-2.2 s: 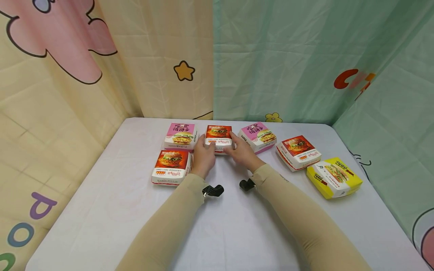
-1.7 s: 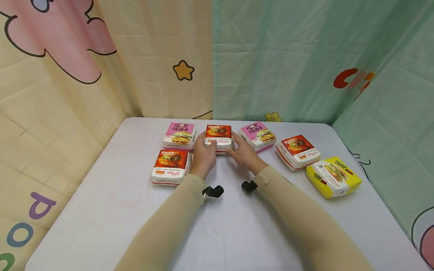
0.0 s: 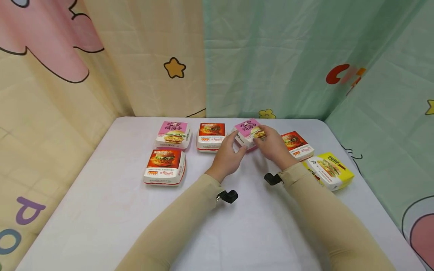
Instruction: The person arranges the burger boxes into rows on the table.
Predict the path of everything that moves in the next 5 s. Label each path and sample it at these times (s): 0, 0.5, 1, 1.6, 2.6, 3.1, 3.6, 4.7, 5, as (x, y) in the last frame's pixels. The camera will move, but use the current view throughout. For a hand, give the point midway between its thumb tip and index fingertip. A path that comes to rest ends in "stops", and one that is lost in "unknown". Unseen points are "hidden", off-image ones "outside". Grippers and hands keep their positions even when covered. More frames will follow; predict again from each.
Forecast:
pink burger box: (249, 133) (250, 132) (249, 131) (249, 132) (251, 132) (253, 131) (255, 131) (242, 143) (235, 147)
left hand: (240, 137) (247, 137) (247, 137) (247, 137) (247, 139) (246, 137) (246, 136) (230, 149) (224, 154)
right hand: (256, 132) (259, 127) (259, 129) (259, 131) (260, 133) (262, 133) (262, 130) (253, 145) (246, 151)

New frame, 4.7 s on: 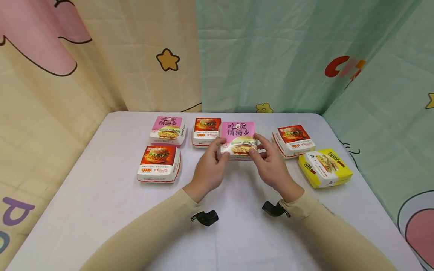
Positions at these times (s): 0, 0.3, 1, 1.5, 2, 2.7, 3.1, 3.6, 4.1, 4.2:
pink burger box: (239, 139) (232, 144) (218, 156) (214, 160) (211, 163) stops
left hand: (227, 145) (220, 151) (207, 163) (202, 166) (200, 167) (199, 166) stops
right hand: (250, 142) (243, 147) (229, 160) (223, 162) (221, 165) stops

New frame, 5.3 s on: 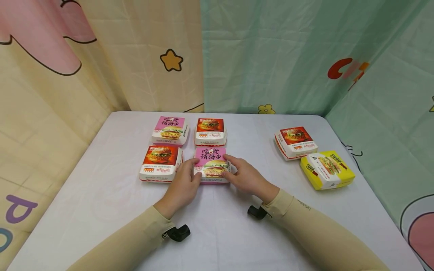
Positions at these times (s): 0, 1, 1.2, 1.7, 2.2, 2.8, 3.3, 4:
left hand: (198, 166) (200, 167) (200, 167) (200, 167) (204, 166) (215, 158) (222, 156) (254, 156)
right hand: (221, 165) (222, 165) (222, 165) (221, 164) (227, 161) (239, 155) (250, 153) (280, 145)

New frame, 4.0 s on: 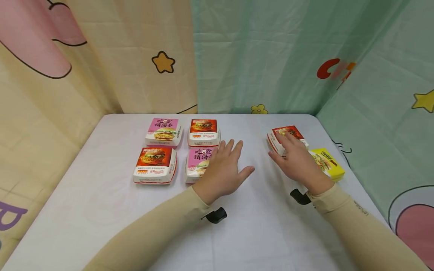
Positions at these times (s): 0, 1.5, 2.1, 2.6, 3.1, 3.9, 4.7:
red and white burger box: (288, 139) (288, 138) (285, 137) (282, 137) (277, 137) (266, 136) (259, 135)
left hand: (247, 155) (283, 145) (282, 144) (277, 142) (270, 139) (257, 137) (249, 136)
right hand: (272, 144) (300, 139) (297, 141) (293, 140) (287, 141) (276, 141) (267, 137)

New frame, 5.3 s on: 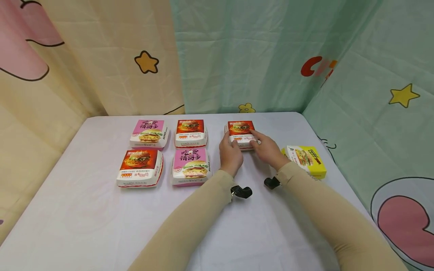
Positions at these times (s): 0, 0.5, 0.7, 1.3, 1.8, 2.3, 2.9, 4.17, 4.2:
red and white burger box: (241, 134) (238, 134) (237, 134) (234, 133) stops
left hand: (231, 134) (228, 135) (226, 134) (224, 134) stops
right hand: (250, 135) (247, 135) (246, 135) (243, 134) stops

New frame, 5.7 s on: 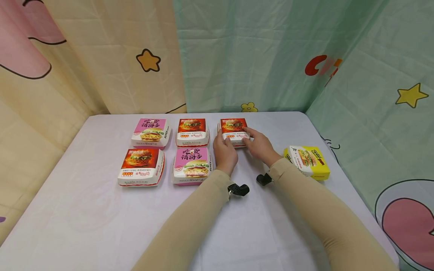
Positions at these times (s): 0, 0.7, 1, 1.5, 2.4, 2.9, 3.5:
left hand: (222, 132) (223, 132) (223, 132) (223, 132) (223, 134) (224, 133) (245, 130)
right hand: (243, 133) (243, 133) (243, 133) (243, 132) (243, 132) (245, 131) (278, 129)

